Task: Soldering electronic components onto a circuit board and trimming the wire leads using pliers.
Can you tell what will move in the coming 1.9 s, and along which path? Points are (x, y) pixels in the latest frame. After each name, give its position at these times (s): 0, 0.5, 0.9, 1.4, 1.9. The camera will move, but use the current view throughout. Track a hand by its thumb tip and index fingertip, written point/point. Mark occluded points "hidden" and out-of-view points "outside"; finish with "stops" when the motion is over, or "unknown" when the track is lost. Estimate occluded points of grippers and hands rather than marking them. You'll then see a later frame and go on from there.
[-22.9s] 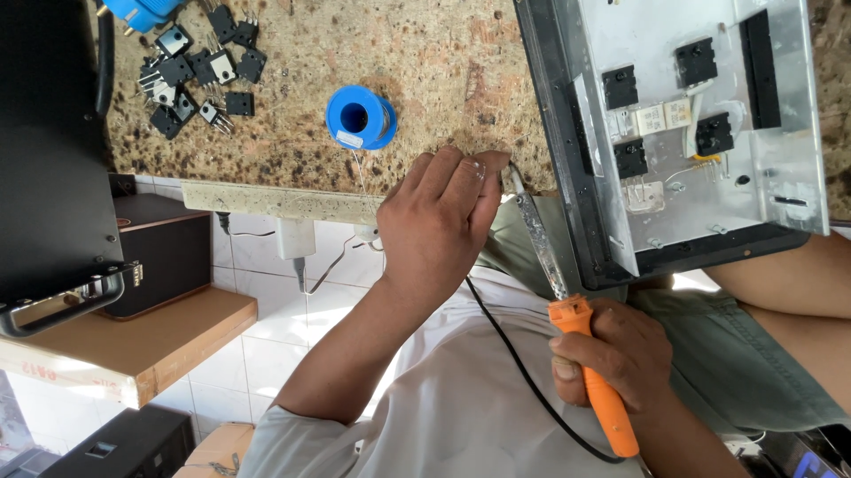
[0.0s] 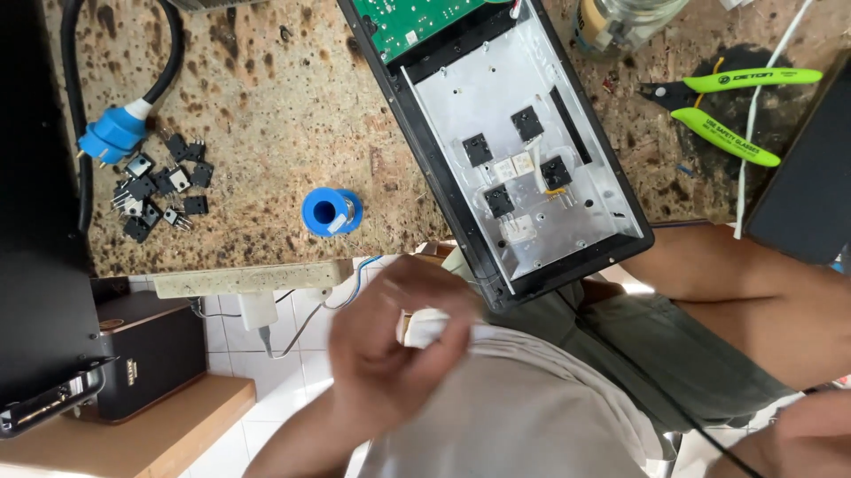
orange-handled soldering iron: hidden (670, 325) (483, 263) (223, 196) (218, 170)
green-handled cutting pliers: (711, 104) (711, 104) (711, 104) (702, 94) (725, 177)
left hand: (474, 309)/(470, 309) (545, 377)/(559, 368) (462, 352)/(446, 333) (213, 227)/(213, 246) (204, 192)/(205, 214)

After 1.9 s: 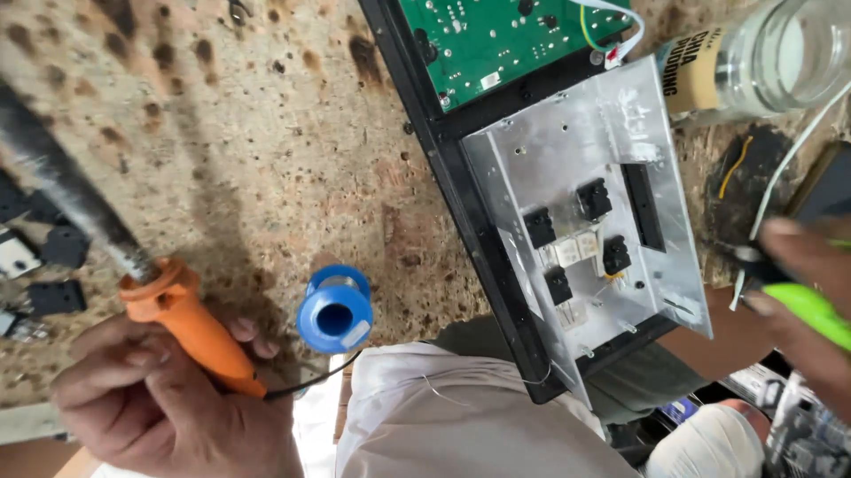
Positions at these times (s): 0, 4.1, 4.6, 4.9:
green-handled cutting pliers: (791, 281) (686, 255) (662, 269) (665, 271)
right hand: (762, 304)/(771, 226) (708, 281)/(663, 203) (644, 281)/(674, 219) (639, 288)/(669, 211)

